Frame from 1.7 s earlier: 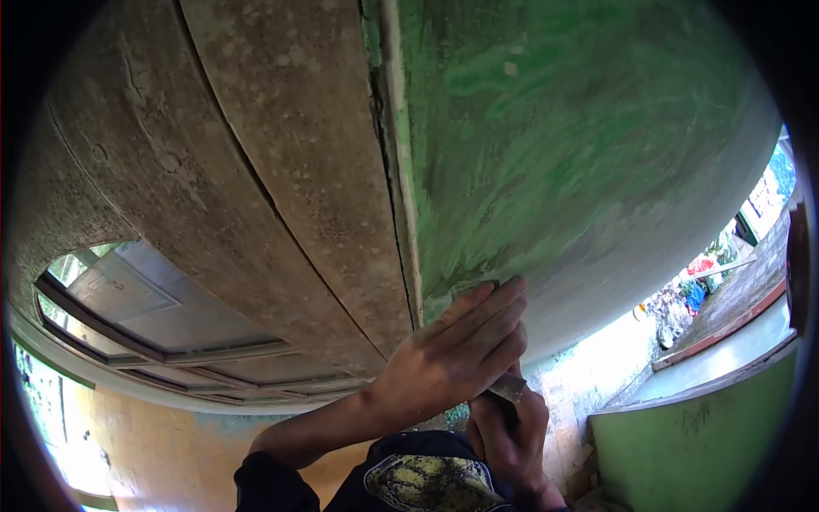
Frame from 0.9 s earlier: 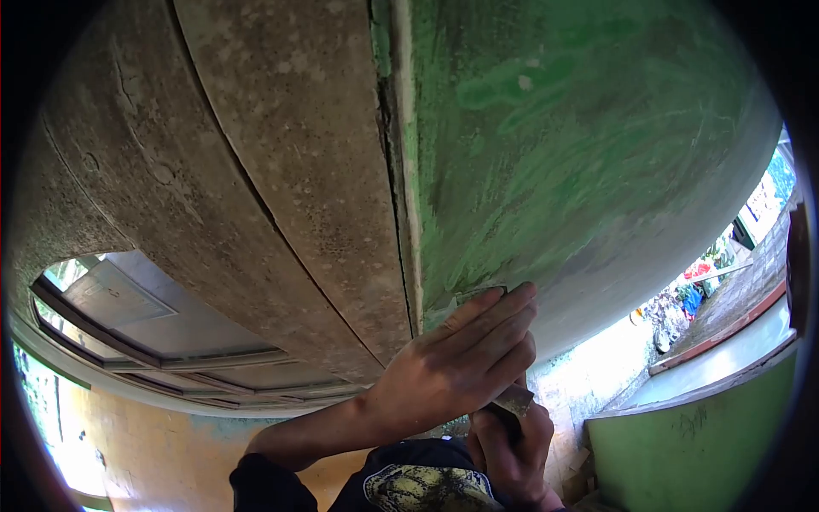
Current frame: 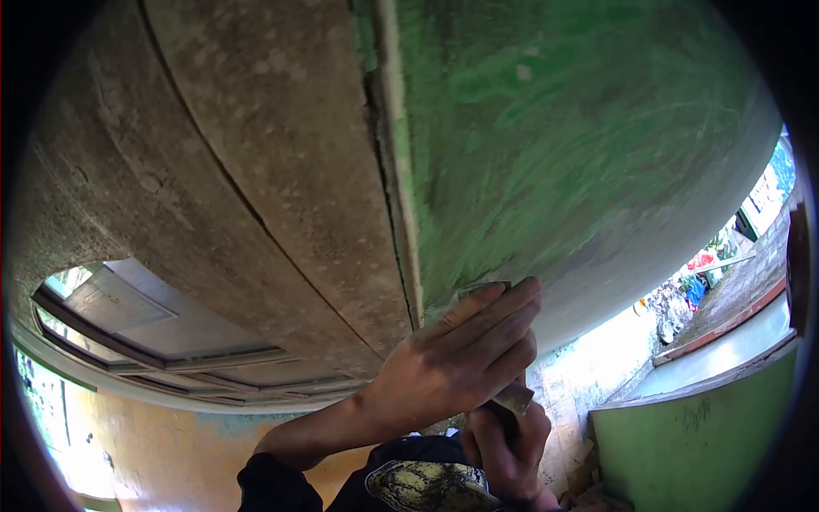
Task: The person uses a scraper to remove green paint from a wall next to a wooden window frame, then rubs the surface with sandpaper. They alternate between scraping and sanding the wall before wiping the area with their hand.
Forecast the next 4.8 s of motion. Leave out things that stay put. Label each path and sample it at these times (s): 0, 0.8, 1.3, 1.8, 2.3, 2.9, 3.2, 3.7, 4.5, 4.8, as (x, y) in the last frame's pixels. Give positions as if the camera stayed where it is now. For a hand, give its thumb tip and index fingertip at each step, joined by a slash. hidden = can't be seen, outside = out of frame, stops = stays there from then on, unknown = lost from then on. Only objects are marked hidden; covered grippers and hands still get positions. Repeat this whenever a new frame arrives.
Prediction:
metal paint scraper with dark handle: (513, 399) (519, 391) (524, 387) (515, 391) (507, 395) (508, 402) (505, 403) (502, 404) (504, 401) (495, 401)
folded piece of sandpaper: (484, 288) (497, 279) (506, 273) (477, 298) (455, 304) (456, 310) (453, 315) (455, 313) (449, 303) (454, 313)
left hand: (511, 357)/(514, 342) (516, 354)/(515, 341) (517, 355)/(519, 338) (503, 358)/(510, 341) (493, 360)/(505, 326) (497, 360)/(509, 334) (492, 365)/(505, 339) (490, 365)/(503, 344) (495, 357)/(507, 339) (490, 364)/(504, 344)
right hand: (476, 418)/(472, 396) (478, 407)/(475, 393) (476, 410)/(475, 395) (487, 407)/(479, 393) (477, 409)/(465, 390) (488, 412)/(469, 376) (491, 411)/(471, 375) (486, 408)/(468, 376) (485, 410)/(470, 375) (481, 414)/(468, 382)

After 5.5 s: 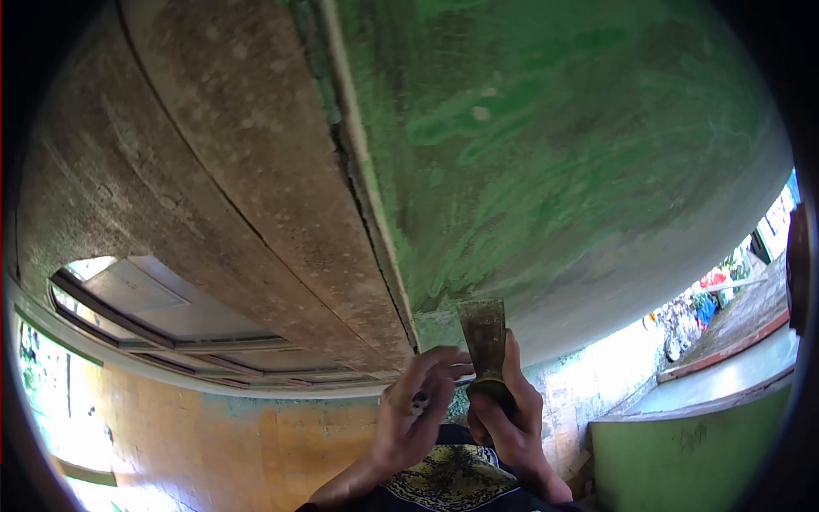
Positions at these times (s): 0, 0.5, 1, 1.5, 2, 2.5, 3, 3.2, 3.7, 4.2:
metal paint scraper with dark handle: (488, 358) (474, 358) (473, 360) (468, 362) (467, 358) (468, 359) (428, 352) (423, 342) stops
folded piece of sandpaper: (418, 403) (438, 370) (435, 362) (431, 355) (429, 351) (429, 350) (395, 367) (395, 359) (401, 367) (396, 369)
left hand: (448, 384)/(453, 354) (471, 355)/(491, 343) (461, 345)/(471, 355) (456, 335)/(461, 368) (461, 335)/(464, 362) (463, 331)/(466, 358) (426, 340)/(458, 339) (430, 331)/(461, 331) (434, 333)/(464, 334) (436, 337)/(463, 336)
right hand: (480, 405)/(500, 335) (470, 408)/(486, 335) (458, 417)/(483, 349) (449, 416)/(479, 346) (448, 409)/(482, 338) (448, 409)/(484, 336) (443, 403)/(445, 344) (444, 397)/(447, 335) (448, 404)/(450, 343) (443, 404)/(446, 343)

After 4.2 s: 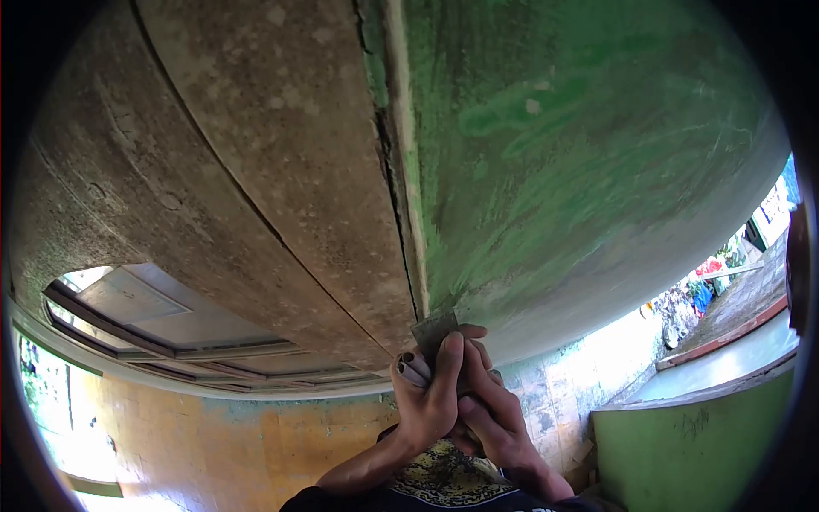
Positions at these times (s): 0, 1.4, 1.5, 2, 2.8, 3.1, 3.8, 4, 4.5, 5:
metal paint scraper with dark handle: (440, 343) (440, 339) (440, 336) (440, 336) (439, 337) (440, 332) (440, 336) (441, 324) stops
folded piece of sandpaper: (413, 370) (412, 358) (412, 359) (414, 359) (413, 362) (413, 357) (415, 360) (414, 352) (419, 354) (422, 356)
left hand: (454, 334)/(479, 332) (457, 331)/(481, 343) (458, 331)/(482, 343) (461, 329)/(483, 344) (462, 329)/(481, 356) (462, 327)/(483, 353) (462, 325)/(483, 346) (466, 321)/(486, 346) (470, 319)/(491, 343) (473, 321)/(493, 344)

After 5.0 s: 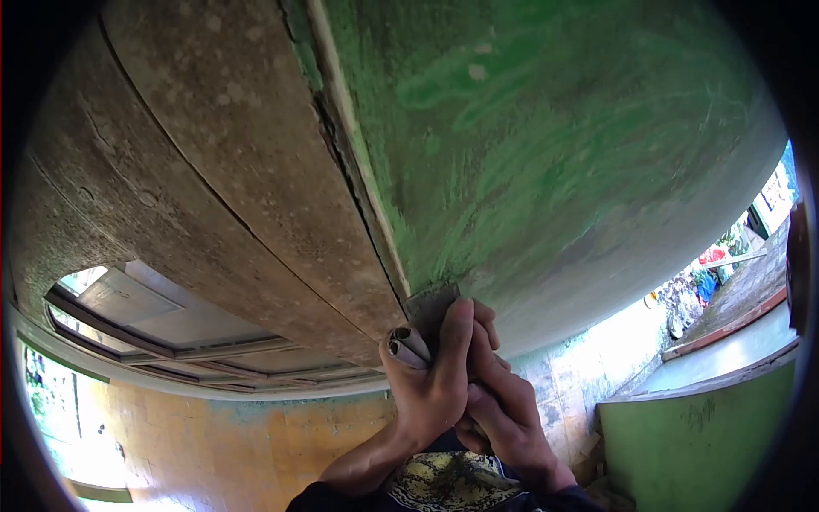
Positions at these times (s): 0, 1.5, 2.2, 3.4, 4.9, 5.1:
metal paint scraper with dark handle: (434, 317) (437, 319) (441, 320) (449, 321) (456, 316) (455, 312)
folded piece of sandpaper: (408, 347) (411, 347) (415, 350) (426, 350) (432, 344) (431, 340)
left hand: (460, 310)/(482, 333) (462, 310)/(481, 344) (467, 302)/(485, 348) (475, 308)/(495, 337) (483, 307)/(502, 331) (484, 302)/(501, 326)
right hand: (464, 393)/(462, 329) (470, 392)/(462, 329) (476, 391)/(468, 329) (481, 389)/(475, 322) stops

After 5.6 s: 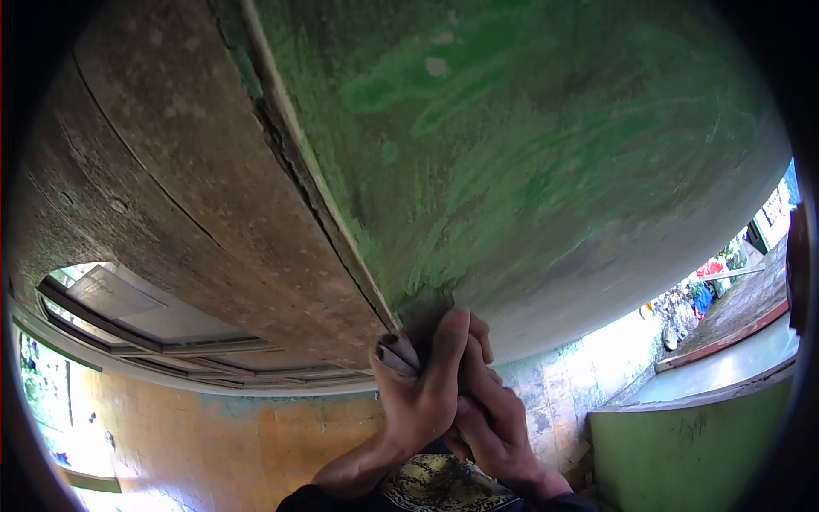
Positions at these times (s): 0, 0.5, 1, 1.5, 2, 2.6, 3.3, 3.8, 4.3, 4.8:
left hand: (455, 314)/(475, 348) (454, 320)/(470, 354) (453, 319)/(470, 352) (452, 314)/(468, 353) (442, 315)/(458, 358) (449, 309)/(464, 353) (446, 311)/(459, 365) (453, 306)/(464, 358) stops

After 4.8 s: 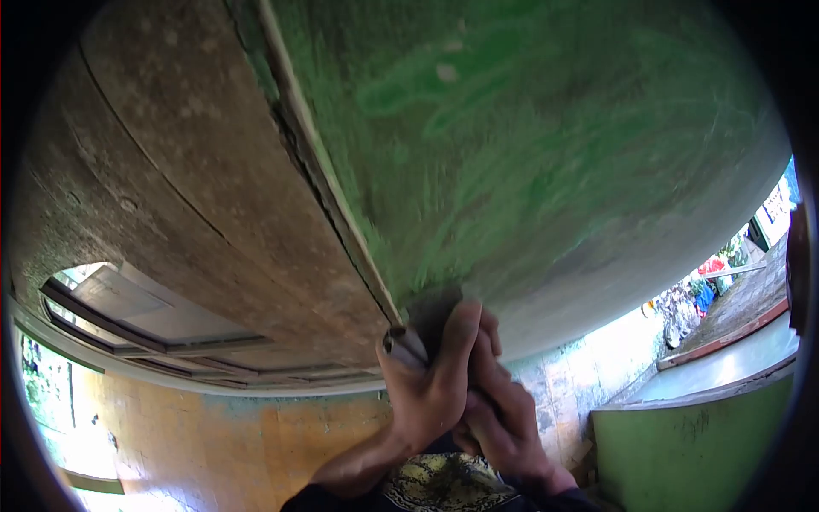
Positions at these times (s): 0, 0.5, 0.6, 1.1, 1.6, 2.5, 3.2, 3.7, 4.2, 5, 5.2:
metal paint scraper with dark handle: (435, 320) (433, 326) (436, 327) (438, 328) (446, 327) (499, 374) (447, 379) (443, 356) (448, 349) (405, 334) (403, 342)
folded piece of sandpaper: (404, 347) (402, 350) (409, 352) (414, 352) (420, 348) (392, 406) (390, 400) (403, 373) (413, 364) (370, 363) (372, 367)
left hand: (461, 308)/(476, 350) (465, 314)/(480, 350) (465, 313)/(482, 350) (471, 308)/(485, 342) (474, 310)/(489, 344) (397, 401)/(393, 407) (403, 389)/(408, 373) (433, 355)/(456, 332) (449, 339)/(476, 363) (408, 332)/(436, 364) (408, 333)/(436, 364)
right hand: (463, 400)/(462, 331) (464, 407)/(460, 343) (464, 404)/(464, 339) (468, 399)/(465, 335) (473, 398)/(468, 337) (507, 389)/(501, 362) (475, 414)/(458, 370) (445, 419)/(464, 354) (450, 425)/(469, 353) (429, 416)/(435, 352) (428, 422)/(433, 359)

